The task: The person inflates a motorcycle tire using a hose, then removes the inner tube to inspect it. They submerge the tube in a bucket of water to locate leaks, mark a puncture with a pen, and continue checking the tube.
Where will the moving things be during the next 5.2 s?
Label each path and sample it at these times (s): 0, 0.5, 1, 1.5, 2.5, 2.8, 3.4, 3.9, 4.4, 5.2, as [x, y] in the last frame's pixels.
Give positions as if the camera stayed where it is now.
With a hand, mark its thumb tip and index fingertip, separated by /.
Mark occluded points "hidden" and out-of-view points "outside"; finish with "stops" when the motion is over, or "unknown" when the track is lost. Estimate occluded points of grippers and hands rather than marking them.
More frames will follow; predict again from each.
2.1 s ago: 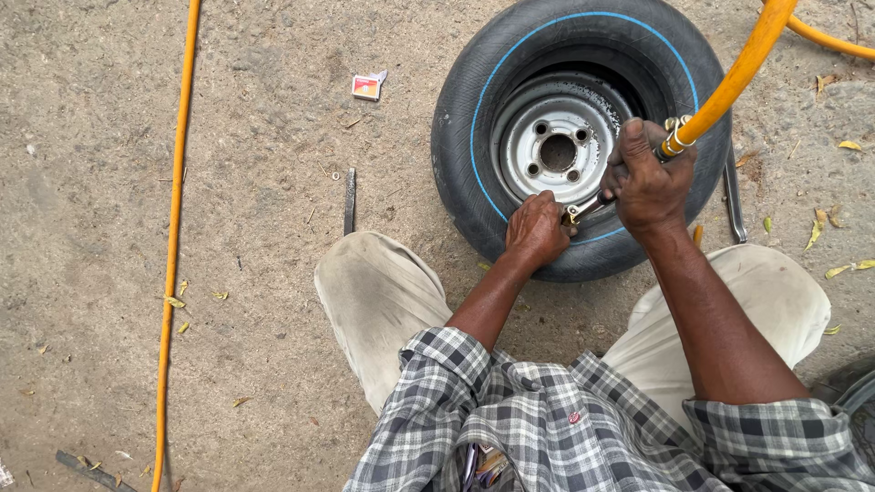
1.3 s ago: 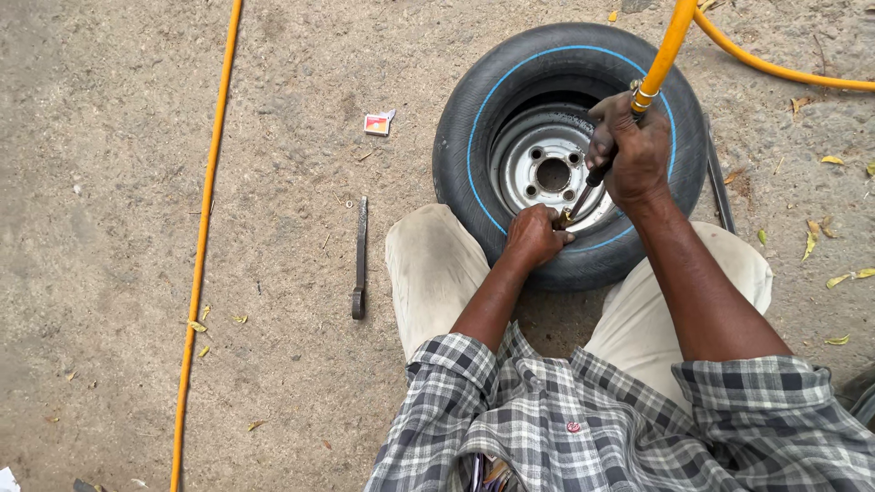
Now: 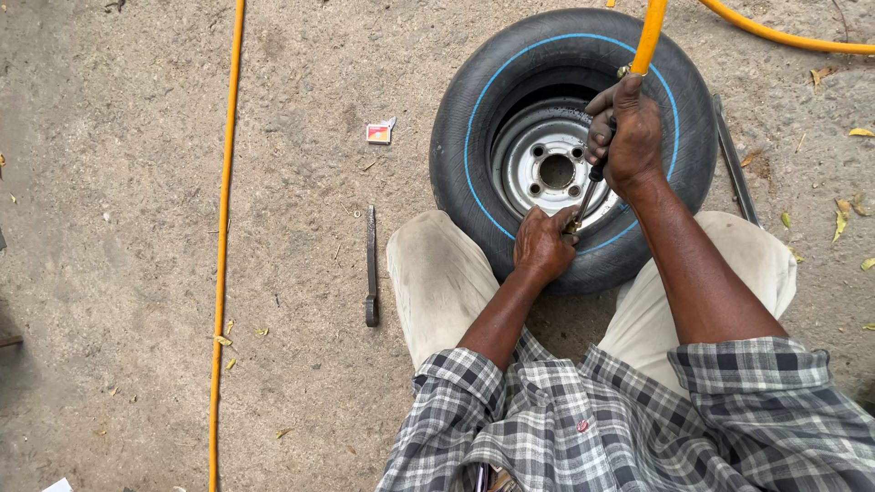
yellow air hose with metal inflator nozzle: [637, 75] [638, 70] [643, 66] [637, 64] [625, 72] [626, 70] [601, 58] [608, 59] [610, 57] [829, 92]
right hand: [642, 78]/[598, 113] [642, 75]/[597, 108] [641, 78]/[600, 107] [631, 76]/[595, 109] [622, 78]/[590, 111] [622, 81]/[591, 110] [597, 67]/[573, 102] [606, 69]/[578, 103] [605, 69]/[579, 104] [778, 15]/[769, 36]

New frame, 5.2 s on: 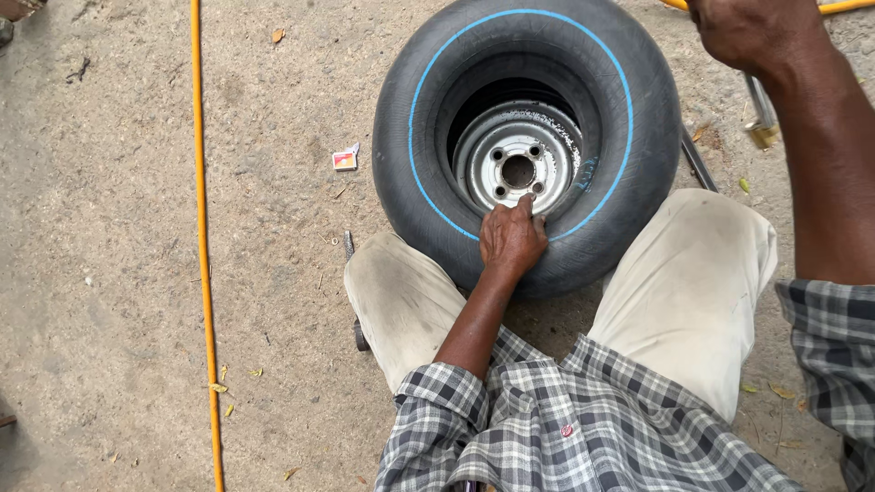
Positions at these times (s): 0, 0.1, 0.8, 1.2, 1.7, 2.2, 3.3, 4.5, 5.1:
black inner tube with blue stripe: [525, 141] [526, 142] [558, 130] [515, 213] [534, 351] [516, 294] [549, 349] [523, 328] [516, 307]
yellow air hose with metal inflator nozzle: [745, 61] outside [846, 293] outside stops
left hand: [540, 224]/[530, 201] [540, 225]/[530, 206] [518, 189]/[520, 176] [464, 238]/[489, 219] [434, 333]/[465, 204] [451, 335]/[507, 225] [418, 293]/[515, 223] [368, 173]/[489, 126] [343, 200]/[464, 120]
right hand: outside/[682, 16] [746, 5]/outside [799, 226]/[832, 202] [592, 382]/[631, 250] [674, 433]/[673, 297] [619, 393]/[607, 254] outside outside/[453, 484] outside

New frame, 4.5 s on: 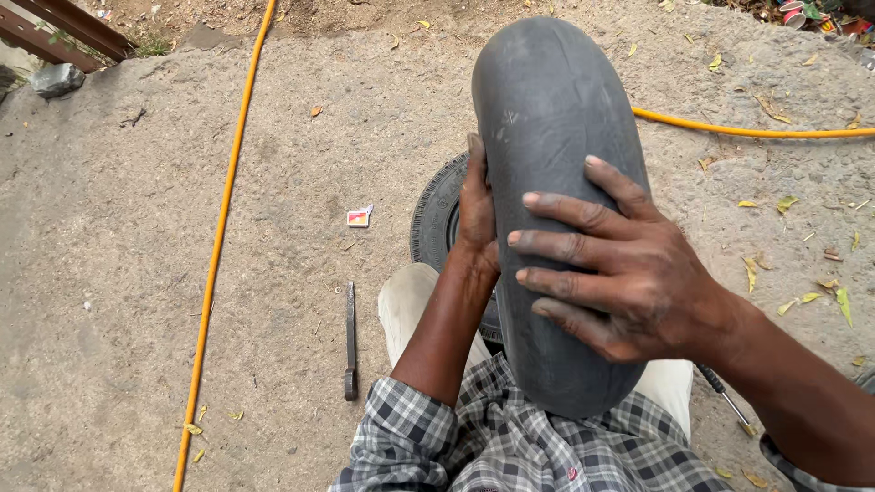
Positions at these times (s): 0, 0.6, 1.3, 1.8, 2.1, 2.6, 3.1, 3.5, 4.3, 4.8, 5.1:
black inner tube with blue stripe: [563, 219] [558, 208] [555, 197] [553, 226] [567, 172] [547, 201] [554, 229] [589, 240] [569, 238] [556, 241] [517, 224]
left hand: [467, 135]/[538, 129] [452, 144]/[520, 129] [450, 142]/[519, 121] [443, 159]/[515, 140] [489, 185]/[552, 166] [436, 143]/[504, 130] [453, 156]/[512, 142] [490, 214]/[544, 188] [501, 194]/[530, 178] [479, 191]/[518, 173] [412, 143]/[462, 134]
right hand: [530, 309]/[523, 285] [527, 376]/[516, 352] [546, 403]/[532, 378] [538, 318]/[527, 290] [560, 259]/[563, 236] [551, 382]/[545, 364] [562, 369]/[551, 344] [545, 153]/[531, 132] [546, 147]/[530, 106] [550, 165]/[524, 128] [536, 360]/[525, 336]

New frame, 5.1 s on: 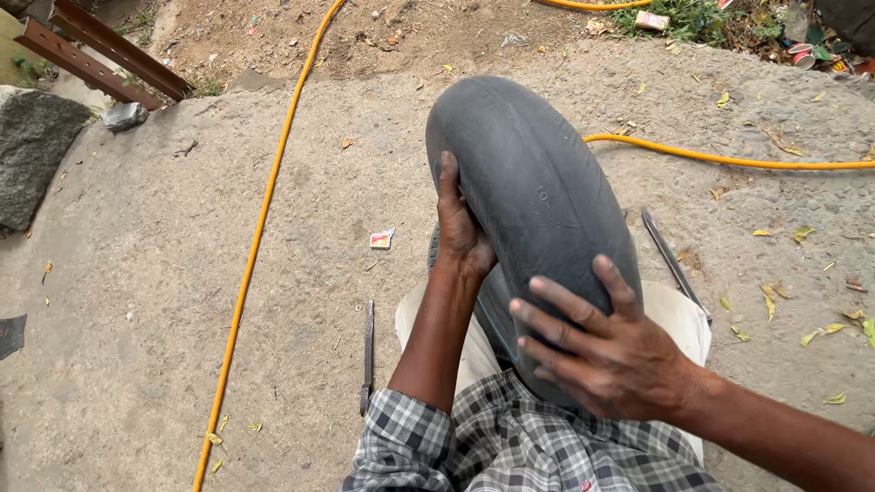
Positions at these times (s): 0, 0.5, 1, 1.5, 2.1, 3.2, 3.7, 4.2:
black inner tube with blue stripe: [535, 239] [537, 246] [537, 227] [550, 252] [573, 247] [527, 206] [522, 215] [537, 236]
left hand: [443, 156]/[489, 153] [438, 154]/[476, 160] [459, 169]/[463, 172] [500, 236]/[524, 203] [499, 197]/[536, 200] [451, 164]/[498, 160] [450, 187]/[505, 181] [493, 228]/[525, 217]
right hand: [544, 372]/[534, 347] [559, 364]/[543, 338] [568, 188]/[562, 137] [531, 189]/[525, 142] [485, 341]/[465, 319] [578, 234]/[587, 170] [571, 322]/[584, 232] [540, 224]/[550, 155]

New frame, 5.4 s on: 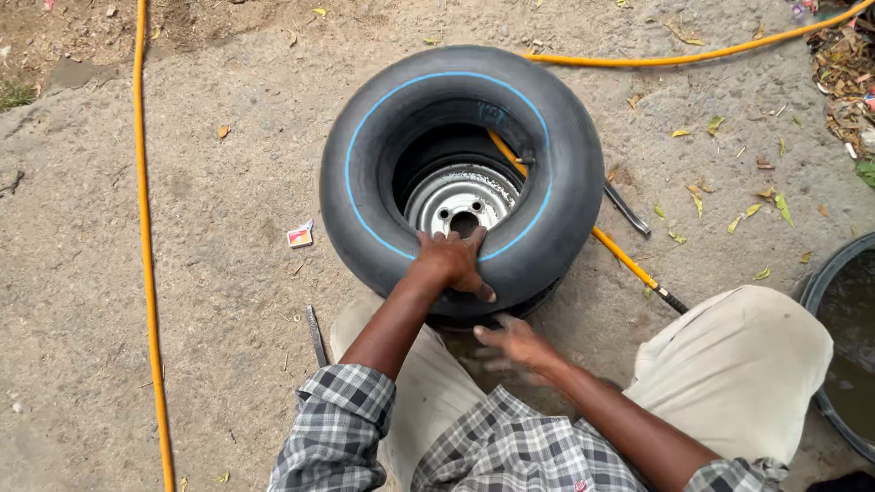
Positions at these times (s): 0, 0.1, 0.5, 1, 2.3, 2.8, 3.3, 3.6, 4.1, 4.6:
black inner tube with blue stripe: [461, 178] [451, 174] [421, 172] [439, 151] outside outside outside outside outside outside
left hand: [490, 308]/[480, 230] [498, 299]/[471, 232] [520, 286]/[491, 198] [539, 276]/[507, 189] [842, 338]/outside [856, 380]/outside outside outside [854, 409]/outside [848, 402]/outside
right hand: [481, 329]/[490, 326] [468, 337]/[474, 324] [641, 341]/[644, 321] outside outside outside outside [825, 466]/[823, 468] outside outside

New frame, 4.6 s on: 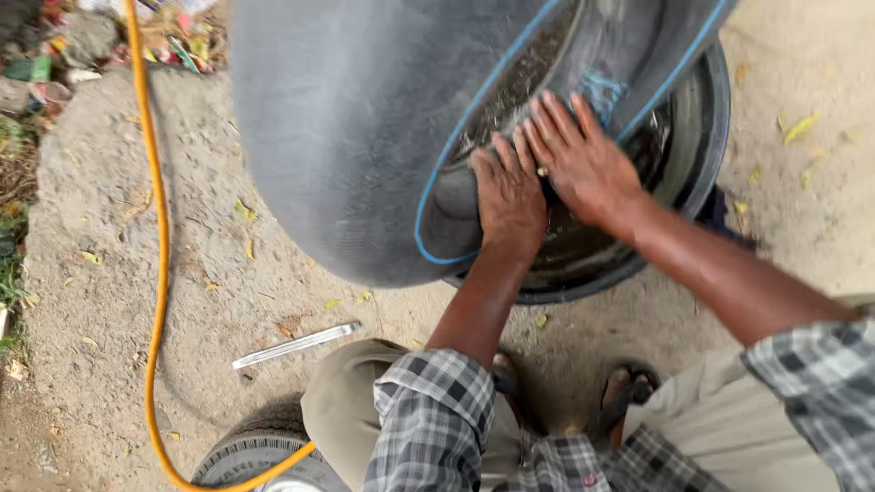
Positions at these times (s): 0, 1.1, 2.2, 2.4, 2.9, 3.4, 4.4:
black inner tube with blue stripe: [465, 109] [422, 82] [424, 77] [414, 72] [433, 65] [539, 63] [423, 94]
left hand: [533, 186]/[515, 127] [555, 194]/[517, 90] [526, 200]/[527, 105] [554, 190]/[527, 87] [570, 203]/[506, 87] [554, 193]/[505, 91] [558, 193]/[510, 75]
right hand: [553, 157]/[522, 106] [615, 149]/[599, 150] [548, 135]/[602, 130] [546, 167]/[540, 165] [594, 147]/[600, 118] [550, 93]/[546, 41] [580, 63]/[666, 9]

